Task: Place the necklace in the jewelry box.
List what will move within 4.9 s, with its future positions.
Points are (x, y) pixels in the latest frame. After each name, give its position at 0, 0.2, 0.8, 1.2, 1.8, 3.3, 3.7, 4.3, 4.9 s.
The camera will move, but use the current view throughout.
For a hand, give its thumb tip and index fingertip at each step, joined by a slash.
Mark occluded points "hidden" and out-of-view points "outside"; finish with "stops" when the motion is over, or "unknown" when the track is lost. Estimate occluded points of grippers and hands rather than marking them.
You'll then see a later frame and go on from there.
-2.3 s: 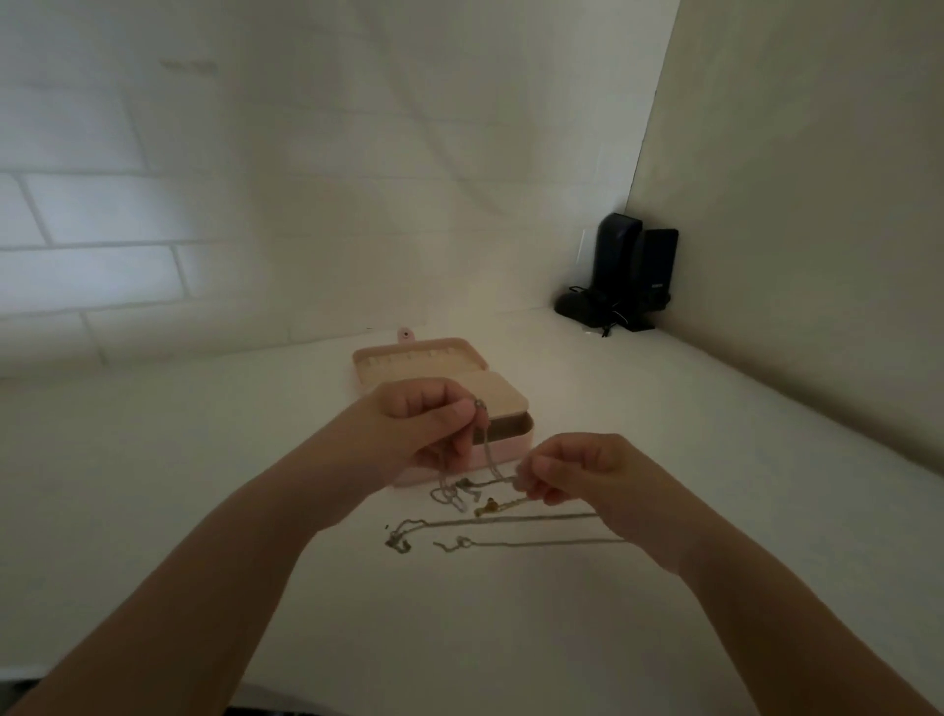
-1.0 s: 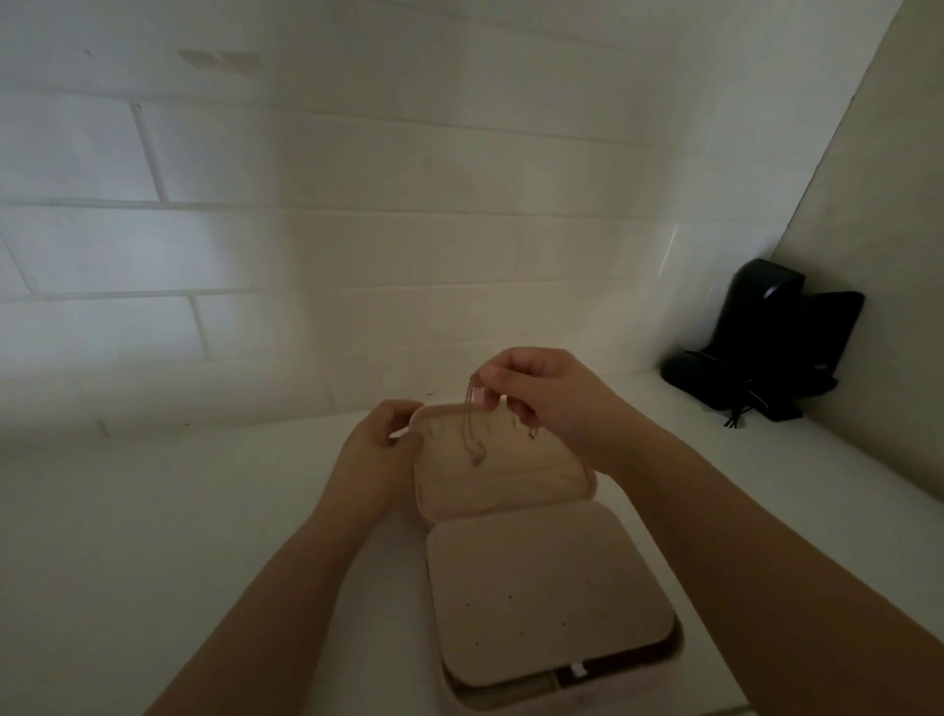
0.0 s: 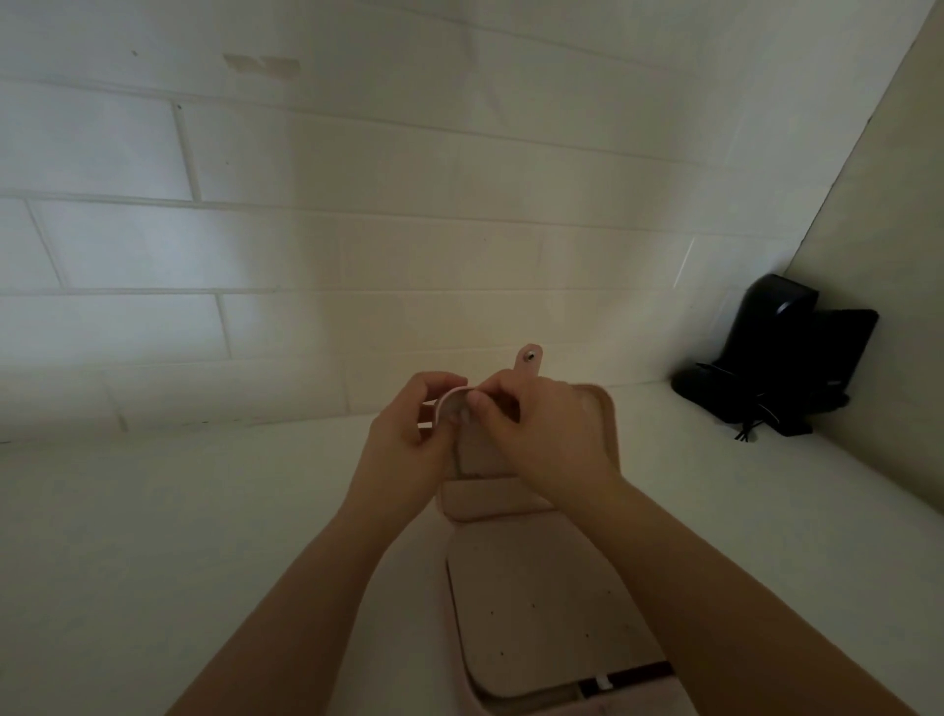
pink jewelry box: (538, 561) (526, 560) (548, 558) (544, 559) (537, 565) (602, 666) stops
short silver chain necklace: (459, 435) (464, 435) (462, 428) (461, 433) (460, 473) stops
thin silver necklace: hidden hidden hidden hidden hidden outside outside outside (532, 410)
left hand: (459, 398)/(471, 384) (456, 397)/(471, 384) (466, 457)/(470, 382) (483, 468)/(472, 381) (464, 465)/(450, 385) outside outside outside (510, 402)/(524, 404)
right hand: (471, 388)/(467, 397) (480, 387)/(491, 412) (508, 441)/(513, 446) (477, 436)/(480, 424) (519, 445)/(492, 444) outside outside outside (538, 409)/(528, 420)

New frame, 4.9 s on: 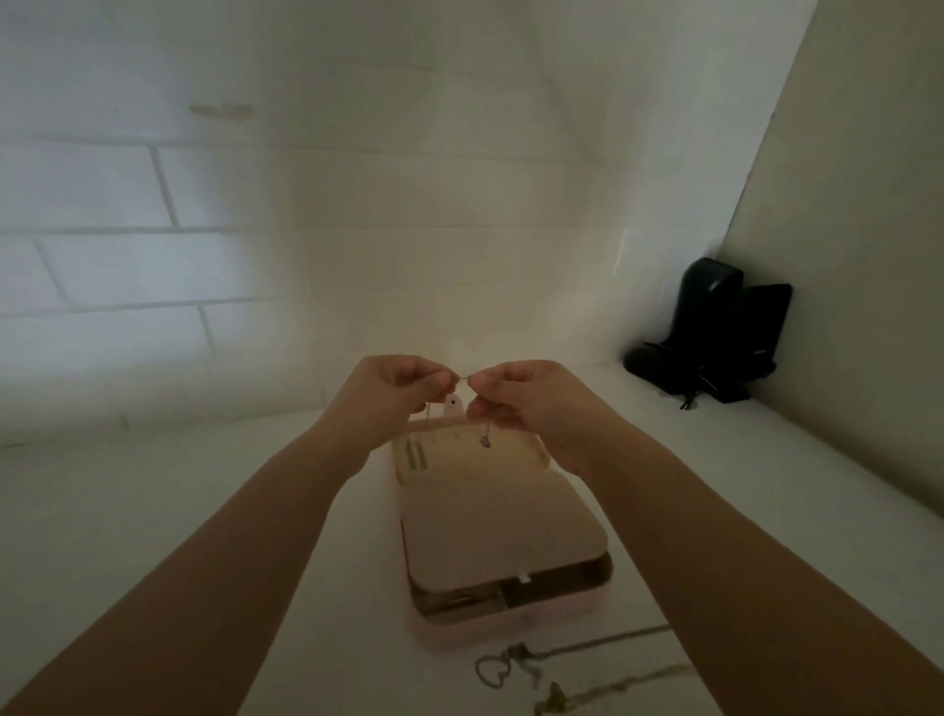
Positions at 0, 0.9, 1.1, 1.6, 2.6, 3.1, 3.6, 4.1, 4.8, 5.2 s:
pink jewelry box: (494, 524) (473, 512) (471, 516) (484, 509) (482, 491) (486, 494) (483, 502) (490, 518) stops
thin silver necklace: (463, 379) (438, 451) (436, 453) (436, 433) (448, 417) (443, 438) stops
long silver necklace: (562, 704) (562, 704) (562, 704) (562, 704) (562, 704) (562, 704) (562, 704) (562, 704) (562, 704) (627, 701)
left hand: (447, 375)/(458, 376) (432, 408)/(417, 413) (420, 417)/(420, 412) (414, 406)/(411, 402) (454, 421)/(433, 360) (418, 401)/(431, 361) (416, 401)/(431, 361) (451, 445)/(423, 398) outside/(594, 698) outside/(613, 667)
right hand: (468, 378)/(461, 388) (442, 406)/(452, 421) (449, 421)/(449, 424) (448, 413)/(442, 409) (449, 400)/(423, 388) (479, 411)/(454, 416) (460, 441)/(459, 436) (489, 439)/(487, 441) (612, 633)/(600, 643) outside/(673, 682)

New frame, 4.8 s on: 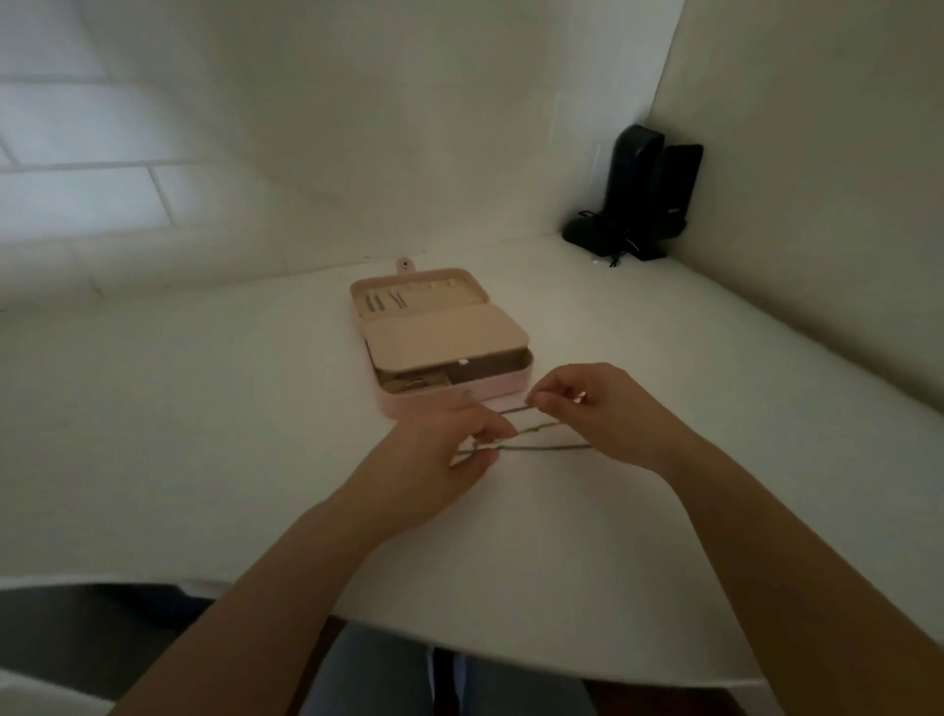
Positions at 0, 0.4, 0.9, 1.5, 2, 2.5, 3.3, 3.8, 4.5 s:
pink jewelry box: (440, 337) (440, 337) (440, 337) (440, 337) (440, 337) (440, 337) (444, 345) (436, 313) (437, 312)
long silver necklace: (516, 447) (548, 451) (569, 421) (539, 335) (452, 191) (430, 218) (410, 266) (412, 243) (421, 239)
left hand: (499, 449)/(517, 430) (521, 450)/(535, 423) (546, 436)/(569, 441) (520, 306)/(542, 329) (433, 194)/(451, 206) (419, 219)/(431, 227) (395, 267)/(392, 281) (418, 241)/(403, 220) (412, 218)/(404, 214)
right hand: (533, 396)/(524, 405) (582, 447)/(579, 433) (582, 404)/(578, 420) (547, 336)/(515, 359) (463, 188)/(447, 206) (440, 211)/(426, 225) (416, 242)/(405, 256) (411, 220)/(410, 244) (433, 228)/(454, 248)

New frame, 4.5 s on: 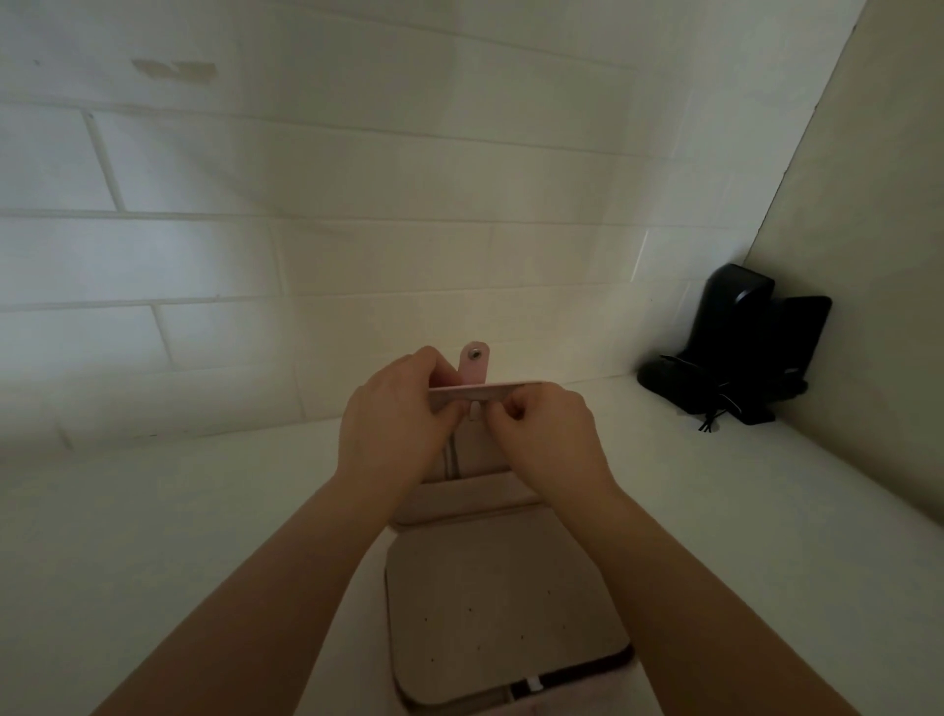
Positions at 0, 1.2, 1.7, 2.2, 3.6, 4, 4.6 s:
pink jewelry box: (494, 549) (496, 552) (496, 552) (499, 559) (513, 625) stops
long silver necklace: (476, 418) (474, 441) (474, 443) (474, 469) stops
left hand: (466, 389)/(456, 382) (467, 473)/(456, 383) (461, 476)/(452, 384) (488, 456)/(462, 380) outside outside (706, 661)/outside
right hand: (492, 400)/(522, 440) (496, 427)/(491, 420) (485, 458)/(476, 452) (517, 440)/(497, 438) outside outside outside

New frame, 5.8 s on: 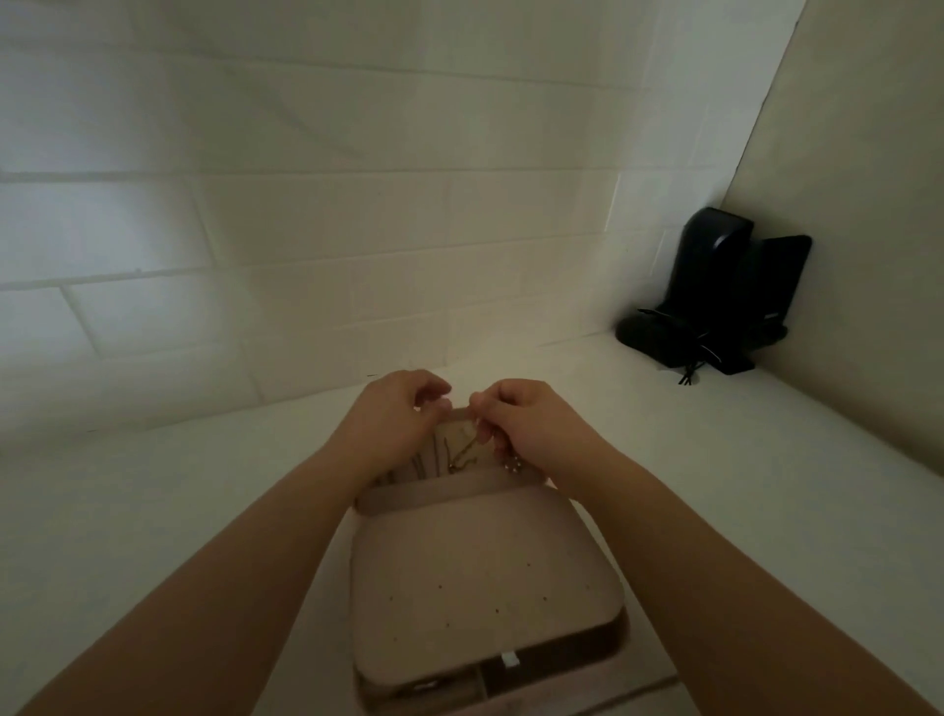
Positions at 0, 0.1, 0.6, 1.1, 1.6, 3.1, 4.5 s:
pink jewelry box: (475, 554) (477, 552) (476, 538) (477, 529) stops
gold necklace: (470, 443) (466, 434) (471, 393) (482, 398) (473, 410) (481, 414) (476, 418)
left hand: (450, 395)/(454, 387) (440, 388)/(440, 382) (437, 366)/(451, 369) (459, 377)/(475, 343) (478, 364)/(468, 345) (482, 416)/(464, 349) (464, 392)/(476, 341)
right hand: (471, 391)/(470, 422) (471, 389)/(467, 416) (488, 343)/(469, 364) (497, 352)/(486, 383) (485, 359)/(472, 375) (496, 418)/(479, 391) (512, 430)/(478, 423)

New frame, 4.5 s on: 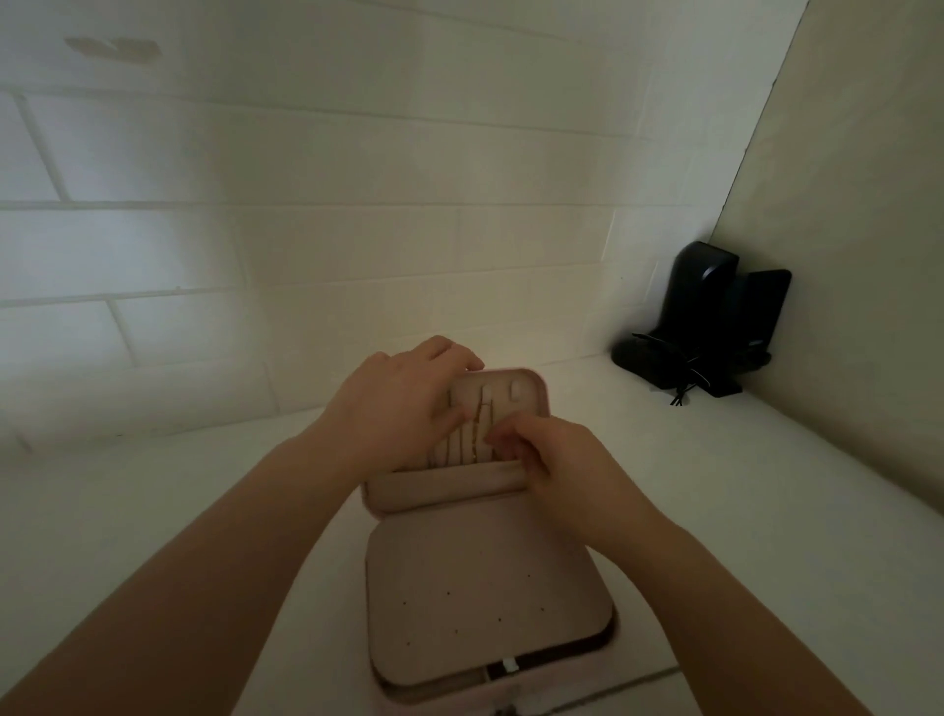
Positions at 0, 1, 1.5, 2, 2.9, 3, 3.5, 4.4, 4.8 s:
pink jewelry box: (481, 534) (461, 541) (472, 538) (475, 540) (480, 563) stops
long silver necklace: (454, 446) (442, 426) (466, 359) (439, 268) (448, 349) (479, 323) (438, 342) (444, 400) (434, 365)
gold necklace: (482, 428) (468, 446) (458, 458) stops
left hand: (471, 405)/(482, 359) (435, 416)/(454, 368) (452, 421)/(457, 355) (420, 417)/(440, 379) (425, 273)/(452, 295) (450, 271)/(479, 295) (386, 255)/(409, 275) (436, 349)/(469, 366) (442, 358)/(445, 397)
right hand: (514, 442)/(482, 435) (458, 396)/(460, 410) (473, 344)/(462, 357) (472, 250)/(467, 262) (504, 328)/(502, 344) (486, 402)/(480, 408) (470, 431)/(436, 453) (423, 345)/(414, 380) (436, 359)/(430, 387)

